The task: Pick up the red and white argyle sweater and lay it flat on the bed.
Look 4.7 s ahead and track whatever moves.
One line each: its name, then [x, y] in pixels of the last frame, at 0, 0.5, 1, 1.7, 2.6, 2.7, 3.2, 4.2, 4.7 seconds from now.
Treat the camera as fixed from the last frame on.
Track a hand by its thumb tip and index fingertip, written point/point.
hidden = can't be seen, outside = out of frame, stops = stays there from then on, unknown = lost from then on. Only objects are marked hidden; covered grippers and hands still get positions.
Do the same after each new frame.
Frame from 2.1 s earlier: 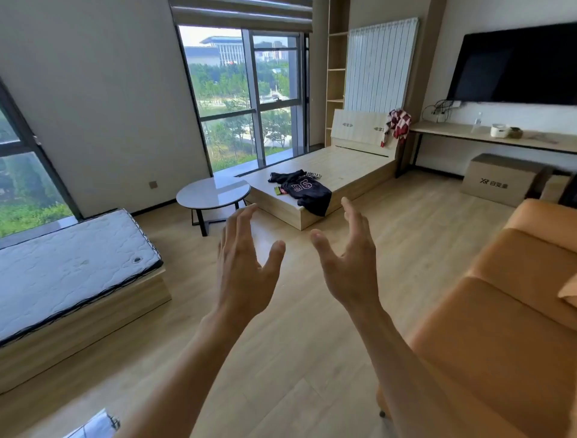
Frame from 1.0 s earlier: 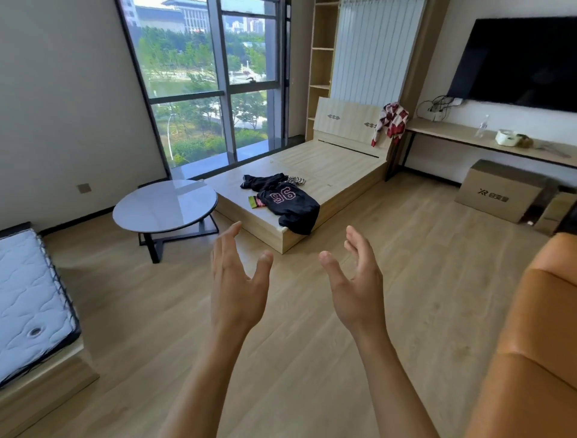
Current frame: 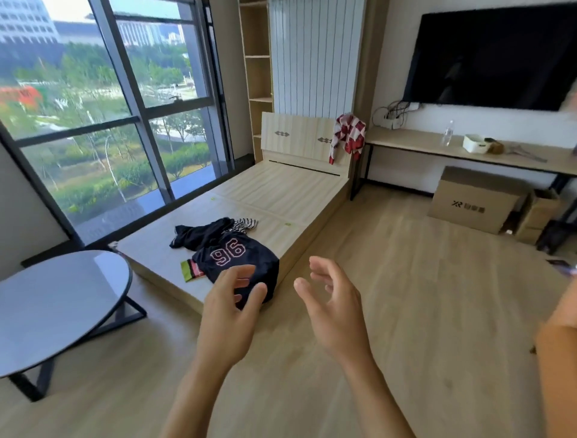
red and white argyle sweater: [349, 135] [349, 135] [349, 135] [349, 135] [349, 135] [349, 135] [353, 137] [349, 111] [339, 107]
left hand: [264, 278]/[262, 266] [300, 171]/[302, 169] [327, 135]/[329, 136] [351, 105]/[353, 105] [359, 97]/[360, 97] [358, 97]/[359, 98] [353, 116]/[345, 111] [352, 85]/[351, 85] [338, 79]/[338, 80]
right hand: [298, 276]/[305, 257] [311, 168]/[316, 163] [335, 133]/[337, 132] [354, 107]/[356, 107] [363, 96]/[363, 98] [362, 98]/[363, 98] [359, 101]/[360, 102] [354, 91]/[353, 91] [344, 82]/[344, 80]

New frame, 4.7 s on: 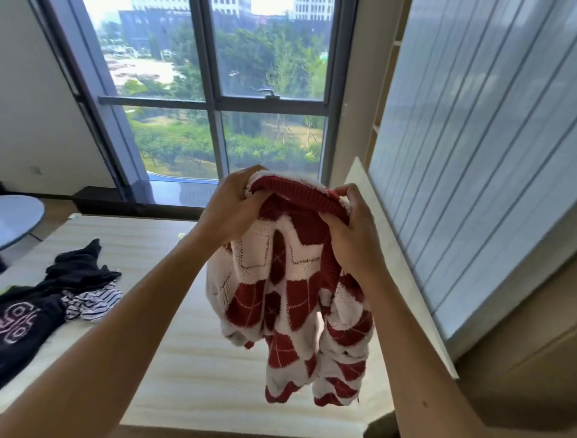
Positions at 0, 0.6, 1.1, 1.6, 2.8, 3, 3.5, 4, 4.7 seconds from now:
red and white argyle sweater: [288, 280] [177, 260] [180, 240] [174, 245] [162, 253] [161, 256] [139, 270] [102, 248] [109, 245]
left hand: [271, 182]/[277, 185] [129, 170]/[110, 155] [106, 156]/[101, 164] [115, 189]/[102, 176] [98, 198]/[88, 202] [103, 203]/[86, 200] [102, 217]/[99, 208] [91, 172]/[86, 170] [29, 169]/[26, 182]
right hand: [323, 208]/[327, 202] [233, 188]/[235, 179] [201, 168]/[208, 187] [195, 206]/[199, 191] [188, 200]/[182, 197] [193, 194]/[191, 192] [180, 183]/[193, 187] [78, 237]/[114, 224] [163, 192]/[161, 198]

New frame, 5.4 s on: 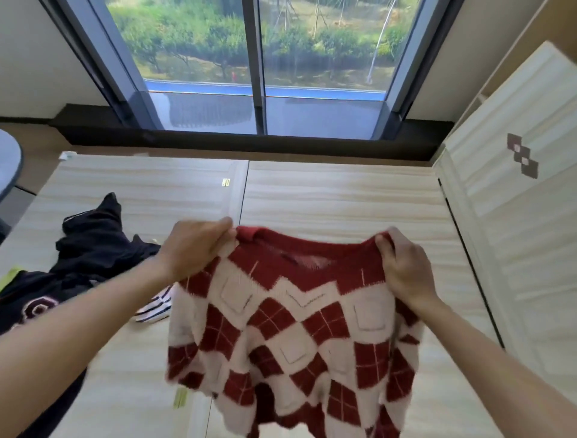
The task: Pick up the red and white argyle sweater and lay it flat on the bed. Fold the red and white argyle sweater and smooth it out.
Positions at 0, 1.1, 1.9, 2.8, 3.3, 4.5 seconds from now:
red and white argyle sweater: [296, 330] [297, 297] [302, 305] [281, 295] [295, 304] [303, 285]
left hand: [232, 224]/[219, 233] [261, 367]/[258, 325] [234, 331]/[224, 334] [181, 299]/[179, 283] [277, 323]/[269, 295] [336, 303]/[324, 282]
right hand: [380, 231]/[380, 245] [309, 352]/[319, 324] [302, 325]/[300, 314] [225, 308]/[229, 287] [321, 299]/[330, 283] [407, 263]/[410, 255]

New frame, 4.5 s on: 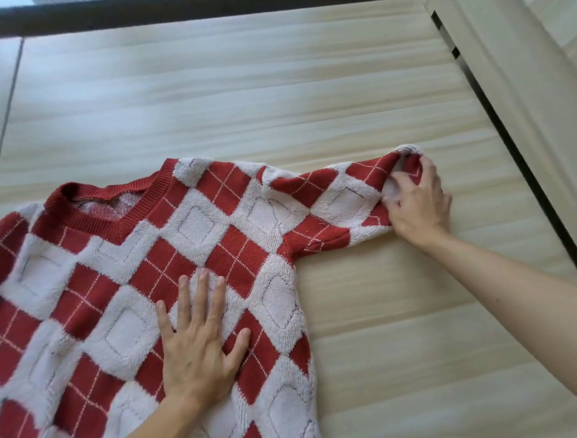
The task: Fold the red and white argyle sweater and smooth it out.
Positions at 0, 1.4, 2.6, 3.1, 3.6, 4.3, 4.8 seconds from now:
red and white argyle sweater: [149, 312] [173, 309] [141, 354] [98, 345] [11, 380] outside [162, 347]
left hand: [246, 327]/[214, 282] [324, 243]/[296, 194] [39, 315]/[41, 278] outside outside outside [114, 280]/[104, 236]
right hand: [395, 196]/[398, 178] [429, 191]/[479, 190] [78, 274]/[89, 221] outside outside outside [170, 230]/[184, 183]

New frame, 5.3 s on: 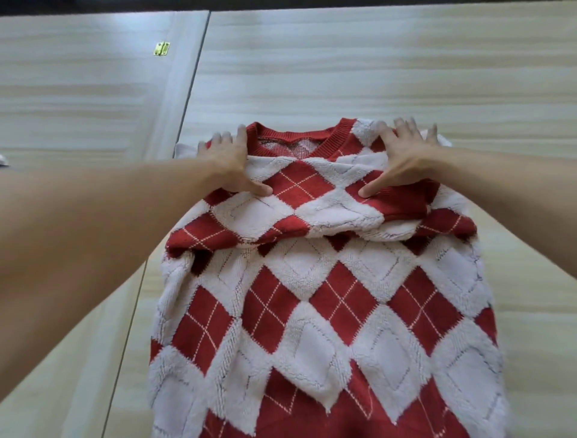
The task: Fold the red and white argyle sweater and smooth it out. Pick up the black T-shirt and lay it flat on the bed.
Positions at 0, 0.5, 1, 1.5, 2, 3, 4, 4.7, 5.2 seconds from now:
red and white argyle sweater: [325, 280] [313, 351] [297, 367] [323, 432] [323, 406] outside outside hidden hidden
left hand: [268, 192]/[239, 122] [247, 243]/[237, 190] [193, 221]/[163, 198] [276, 417]/[269, 338] [219, 350]/[135, 314] outside outside outside outside
right hand: [357, 195]/[381, 121] [374, 257]/[386, 225] [443, 242]/[483, 223] [337, 416]/[353, 352] [442, 363]/[525, 328] outside outside outside outside

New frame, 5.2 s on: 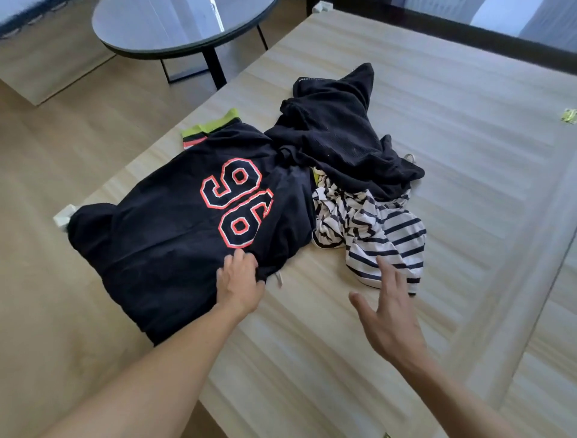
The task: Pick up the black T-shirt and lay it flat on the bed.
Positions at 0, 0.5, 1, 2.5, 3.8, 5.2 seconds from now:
black T-shirt with red print and yellow trim: [189, 230] [173, 248] hidden hidden hidden hidden
left hand: [260, 278]/[257, 264] [225, 179]/[199, 167] unknown
right hand: [353, 291]/[379, 255] [351, 294]/[396, 232] unknown

